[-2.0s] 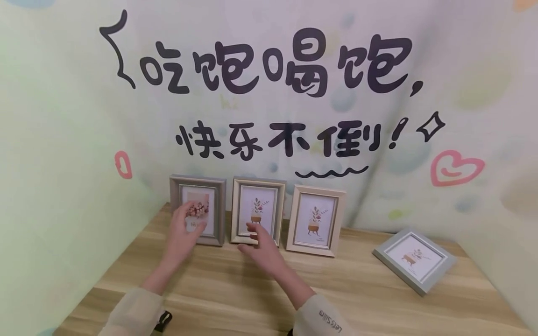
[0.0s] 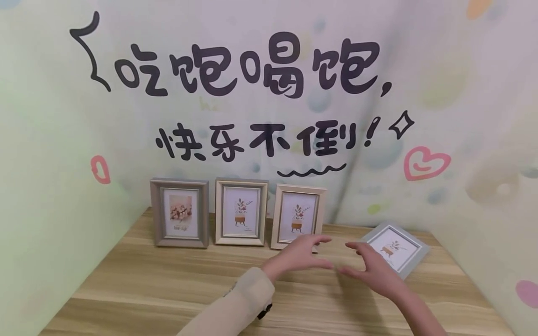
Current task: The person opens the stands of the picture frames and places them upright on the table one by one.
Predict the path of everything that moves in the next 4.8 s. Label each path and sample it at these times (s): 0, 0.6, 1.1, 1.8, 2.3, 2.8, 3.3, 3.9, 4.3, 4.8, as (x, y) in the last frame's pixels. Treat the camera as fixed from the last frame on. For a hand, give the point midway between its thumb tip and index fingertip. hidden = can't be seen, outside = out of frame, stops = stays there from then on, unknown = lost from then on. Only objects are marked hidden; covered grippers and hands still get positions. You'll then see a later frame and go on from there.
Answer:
blue-gray picture frame with plant print: (392, 251) (392, 251) (392, 250) (392, 252) (392, 258) (390, 260) (391, 246) (393, 232) (385, 236) (372, 249)
left hand: (333, 251) (361, 253) (366, 251) (365, 251) (364, 259) (361, 258) (358, 254) (355, 244) (345, 247) (336, 260)
right hand: (342, 256) (387, 267) (406, 275) (406, 275) (421, 282) (413, 284) (414, 271) (411, 261) (402, 263) (392, 271)

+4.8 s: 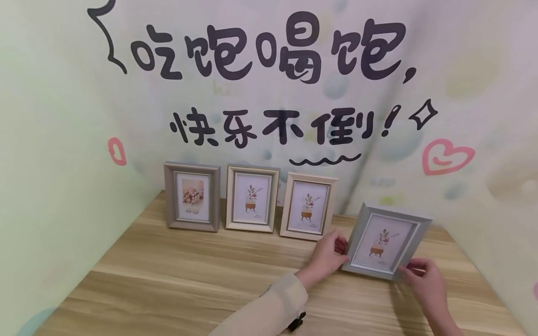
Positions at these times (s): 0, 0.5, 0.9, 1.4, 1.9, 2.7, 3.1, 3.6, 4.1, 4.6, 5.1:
blue-gray picture frame with plant print: (383, 243) (381, 248) (378, 248) (377, 247) (378, 248) (379, 251) (386, 258) (392, 265) (397, 268) (403, 269) (401, 271)
left hand: (346, 252) (342, 258) (341, 260) (341, 260) (341, 260) (348, 269) (356, 277) (360, 279) (371, 261) (396, 262) (392, 262)
right hand: (404, 266) (398, 268) (397, 265) (406, 248) (409, 230) (384, 237) (394, 242) (406, 245) (410, 250) (415, 253) (409, 255)

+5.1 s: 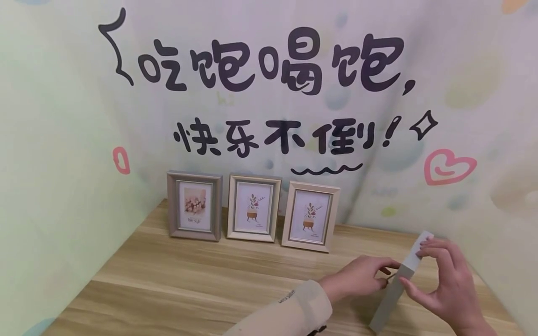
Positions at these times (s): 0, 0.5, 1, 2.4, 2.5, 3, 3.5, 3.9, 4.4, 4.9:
blue-gray picture frame with plant print: (403, 282) (400, 283) (399, 279) (391, 266) (391, 266) (387, 265) (394, 263) (394, 252) (395, 229) (377, 228)
left hand: (394, 273) (386, 272) (369, 277) (358, 286) (358, 286) (356, 285) (355, 282) (356, 260) (357, 238) (352, 239)
right hand: (412, 265) (405, 271) (403, 266) (402, 242) (401, 242) (396, 240) (434, 251) (425, 249) (419, 229) (406, 227)

